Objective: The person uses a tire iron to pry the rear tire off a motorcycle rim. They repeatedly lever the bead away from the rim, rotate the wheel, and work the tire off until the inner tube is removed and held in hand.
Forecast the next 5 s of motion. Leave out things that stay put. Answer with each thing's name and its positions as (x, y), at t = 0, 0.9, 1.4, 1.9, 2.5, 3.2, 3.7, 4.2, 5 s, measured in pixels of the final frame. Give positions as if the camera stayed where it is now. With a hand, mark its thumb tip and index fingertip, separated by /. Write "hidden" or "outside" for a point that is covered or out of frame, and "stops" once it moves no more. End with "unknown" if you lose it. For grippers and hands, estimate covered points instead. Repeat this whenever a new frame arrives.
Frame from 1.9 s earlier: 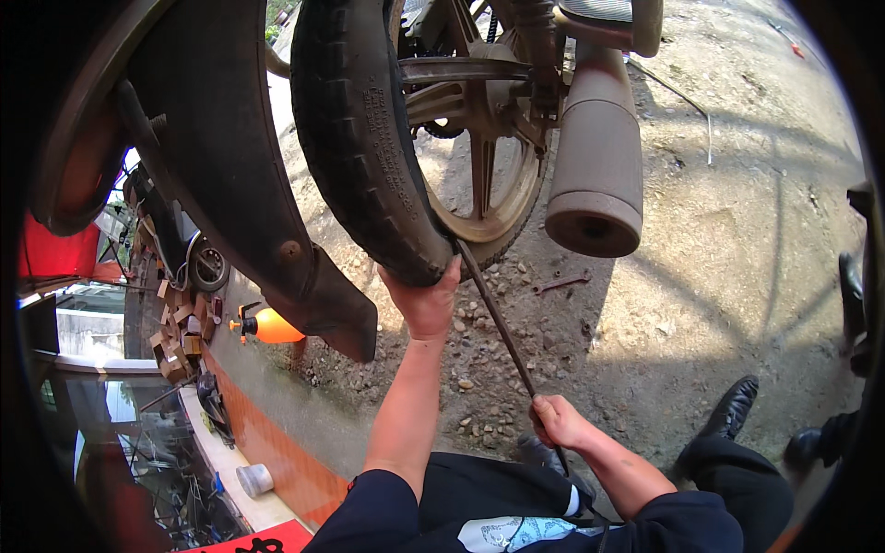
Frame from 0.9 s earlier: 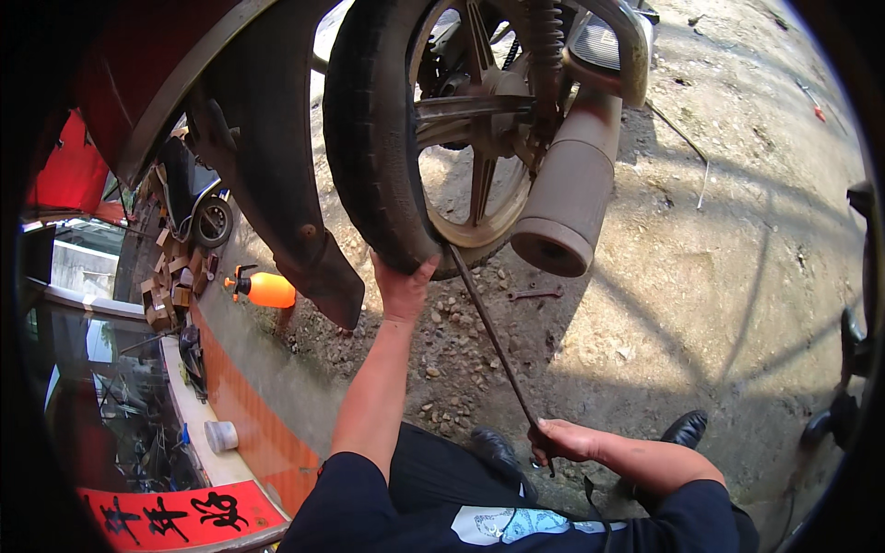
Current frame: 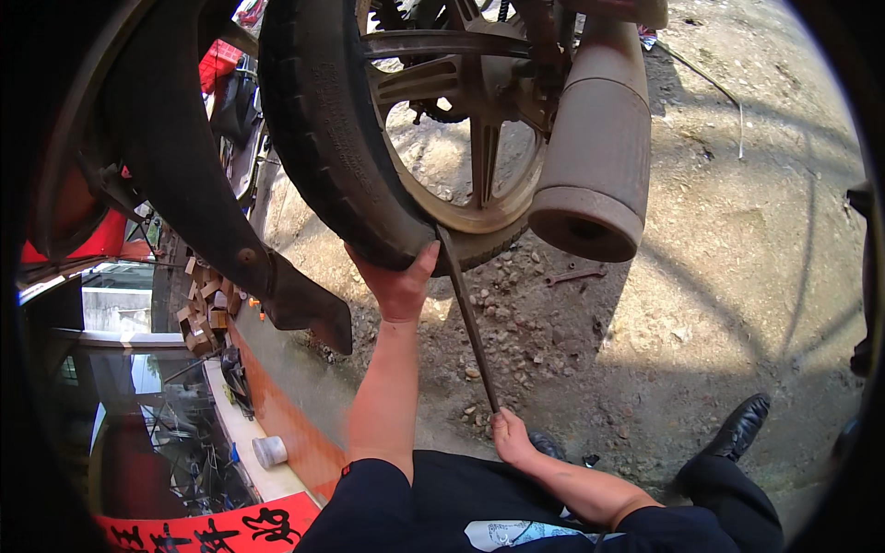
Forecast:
dark steel tire iron with hooked end: (478, 353) (526, 340) (526, 348) (599, 352) (617, 362) (753, 119) (730, 101) (699, 112) (615, 194)
motorcycle rear wheel with black tire: (436, 83) (424, 88) (440, 84) (445, 90) (448, 86) (420, 134) (428, 127) (419, 136) (437, 169)
left hand: (438, 248)/(363, 214) (452, 252)/(391, 223) (460, 261)/(406, 229) (469, 264)/(420, 231) (441, 256)/(387, 219) (361, 209)/(354, 177) (362, 212)/(353, 178) (346, 192)/(340, 158) (370, 169)/(364, 136)
right hand: (492, 414)/(493, 427) (555, 412)/(560, 436) (547, 410)/(552, 433) (638, 443)/(662, 445) (681, 469)/(692, 471) unknown

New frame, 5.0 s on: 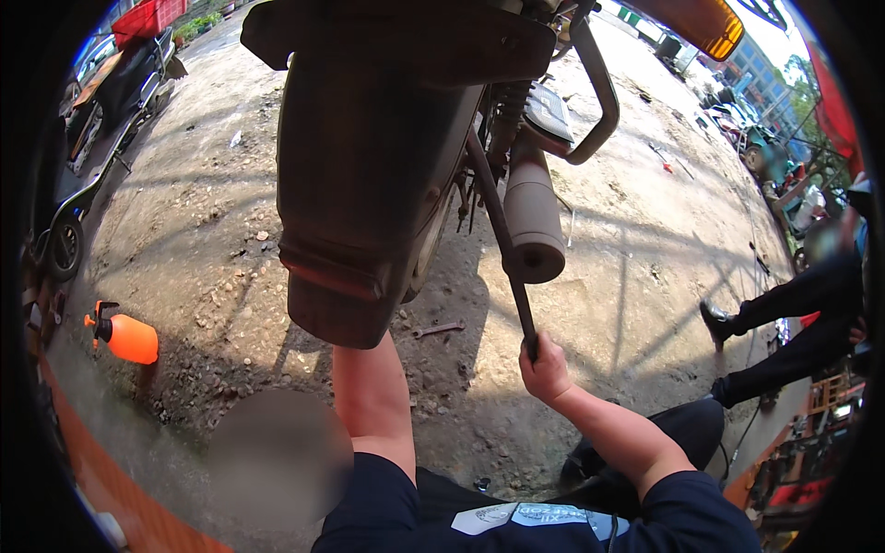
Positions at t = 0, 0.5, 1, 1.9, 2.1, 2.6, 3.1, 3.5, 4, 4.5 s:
dark steel tire iron with hooked end: (509, 256) (461, 242) (433, 281) (404, 379) (383, 385) (401, 383) (405, 382) (431, 379) (484, 358) (512, 308)
motorcycle rear wheel with black tire: (442, 207) (444, 185) (443, 152) (425, 143) (427, 146) (414, 150) (417, 154) (419, 148) (415, 149) (411, 153)
left hand: (399, 187)/(371, 160) (381, 203)/(354, 175) (355, 200)/(334, 172) (395, 276)/(337, 237) (395, 273)/(339, 230) (391, 281)/(340, 239) (401, 286)/(345, 246) (400, 285)/(347, 246) (403, 292)/(345, 257) (393, 284)/(345, 256)
right hand: (522, 346)/(530, 343) (450, 318)/(455, 323) (432, 368)/(439, 371) (435, 423)/(431, 437) (400, 430)/(395, 443) (422, 434)/(425, 452) (422, 426)/(425, 449) (449, 408)/(457, 429) (504, 374)/(522, 398) (530, 313)/(557, 328)

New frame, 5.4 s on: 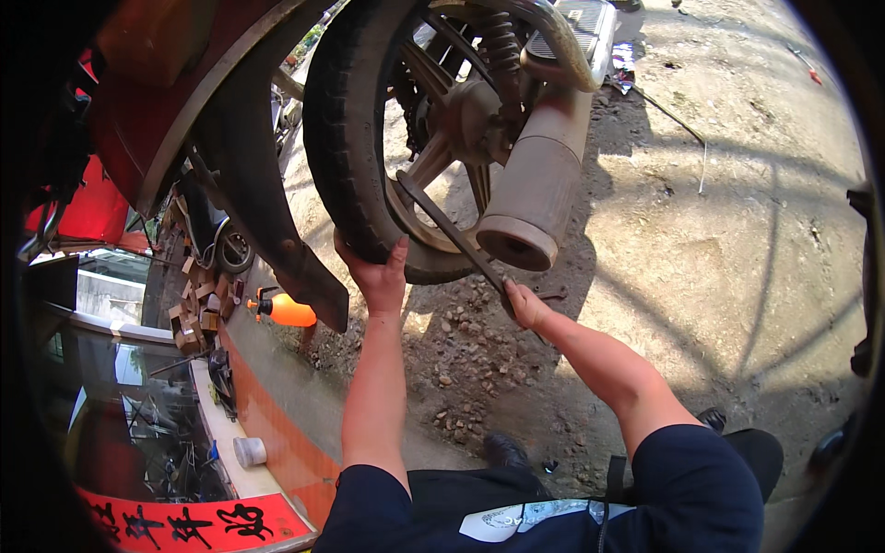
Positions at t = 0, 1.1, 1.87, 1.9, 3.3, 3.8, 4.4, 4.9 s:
dark steel tire iron with hooked end: (470, 253) (481, 348) (472, 350) (482, 352) (561, 242) (509, 293) (476, 279) (519, 330)
motorcycle rear wheel with black tire: (431, 127) (423, 142) (418, 140) (419, 139) (422, 144) (416, 145) (411, 151) (423, 142)
left hand: (402, 239)/(347, 220) (432, 258)/(370, 230) (426, 260)/(372, 230) (425, 260)/(371, 231) (422, 238)/(362, 203) (424, 251)/(359, 230) (406, 222)/(354, 192) (412, 251)/(371, 228)
right hand: (503, 281)/(508, 307) (480, 388)/(483, 396) (478, 387)/(480, 406) (481, 387)/(485, 407) (633, 253)/(645, 250) (517, 341)/(533, 348) (457, 348)/(464, 346) (522, 384)/(528, 393)

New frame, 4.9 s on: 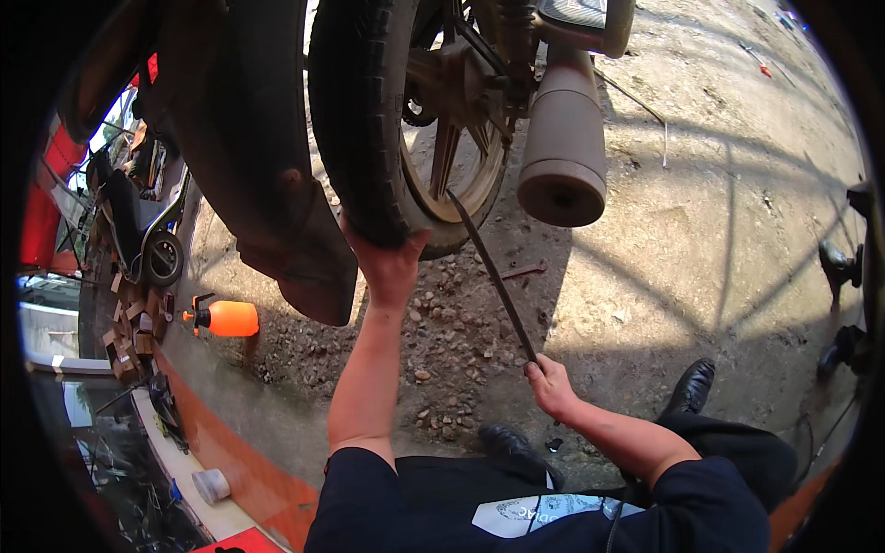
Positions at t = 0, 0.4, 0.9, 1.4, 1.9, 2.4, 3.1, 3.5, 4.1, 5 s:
dark steel tire iron with hooked end: (509, 307) (448, 324) (527, 313) (520, 329) (492, 352) (550, 319) (552, 211) (516, 159) (483, 219) (528, 294)
motorcycle rear wheel with black tire: (422, 90) (417, 90) (414, 100) (418, 95) (426, 92) (427, 86) (431, 80) (465, 65) (420, 113) (418, 103)
left hand: (410, 217)/(343, 198) (421, 222)/(346, 197) (427, 230)/(359, 206) (419, 225)/(352, 199) (420, 223)/(355, 196) (401, 195)/(324, 175) (413, 214)/(331, 185) (441, 133)/(334, 100) (421, 186)/(343, 160) (421, 202)/(346, 179)
right hand: (523, 363)/(527, 372) (469, 378)/(463, 398) (557, 347)/(571, 379) (543, 354)/(559, 392) (502, 373)/(519, 410) (556, 347)/(582, 361) (582, 216)/(589, 210) (557, 157)/(553, 155) (478, 263)/(491, 267) (530, 327)/(538, 330)

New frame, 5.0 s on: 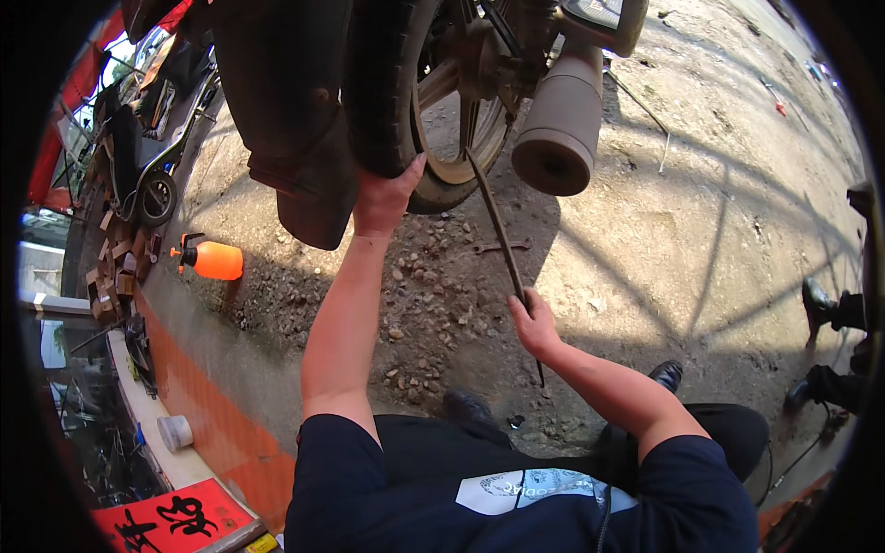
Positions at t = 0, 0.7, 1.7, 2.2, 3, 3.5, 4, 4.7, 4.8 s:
dark steel tire iron with hooked end: (512, 265) (442, 290) (551, 179) (536, 153) (496, 189) (556, 234) stops
flat steel tire iron: (501, 30) (501, 30) (501, 30) (501, 30) (501, 30) (501, 30) (558, 130) (627, 203) (630, 229)
motorcycle rear wheel with black tire: (440, 66) (440, 73) (450, 57) (450, 52) (451, 53) (443, 56) (445, 44) (427, 54) (433, 50)
left hand: (426, 156)/(361, 124) (423, 181)/(372, 137) (406, 185)/(376, 153) (369, 139)/(351, 131) (353, 34)/(317, 46) (338, 40)/(299, 49) (352, 35)/(306, 51) (406, 194)/(342, 179) (409, 186)/(346, 176)
right hand: (509, 297)/(516, 302) (443, 305)/(440, 327) (547, 185)/(559, 180) (544, 146)/(540, 145) (513, 180)/(513, 183) (551, 187)/(549, 171) (501, 173)/(499, 174) (568, 241)/(575, 251) (587, 256)/(596, 276)

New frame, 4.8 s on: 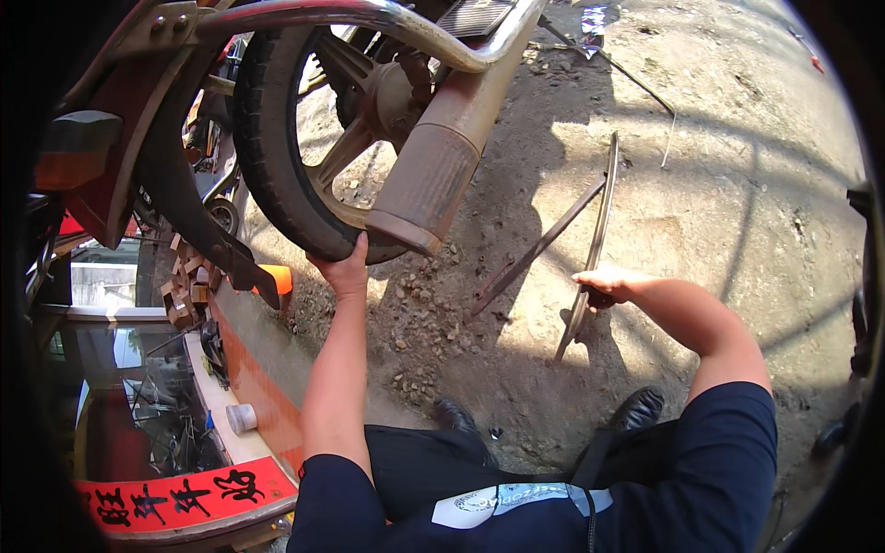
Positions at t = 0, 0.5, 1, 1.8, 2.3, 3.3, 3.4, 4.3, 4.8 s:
dark steel tire iron with hooked end: (539, 249) (543, 245) (556, 254) (494, 309) (437, 320) (471, 272) (474, 255) (490, 207) (452, 233)
motorcycle rear wheel with black tire: (362, 104) (358, 111) (353, 115) (345, 123) (339, 130) (348, 128) (346, 130) (350, 130) (327, 145)
left hand: (363, 235)/(314, 233) (326, 213)/(281, 200) (347, 223)/(294, 216) (359, 231)/(316, 215) (360, 234)/(302, 215) (362, 247)/(317, 218) (365, 247)/(316, 219) (379, 252)/(322, 228) (335, 217)/(292, 201)
right hand: (572, 272)/(583, 294) (572, 234)/(573, 224) (584, 241)/(584, 237) (505, 351)/(515, 366) (445, 364)/(447, 383) (507, 310)/(542, 320) (520, 293)/(551, 294) (523, 199)/(525, 190) (468, 271)/(474, 271)

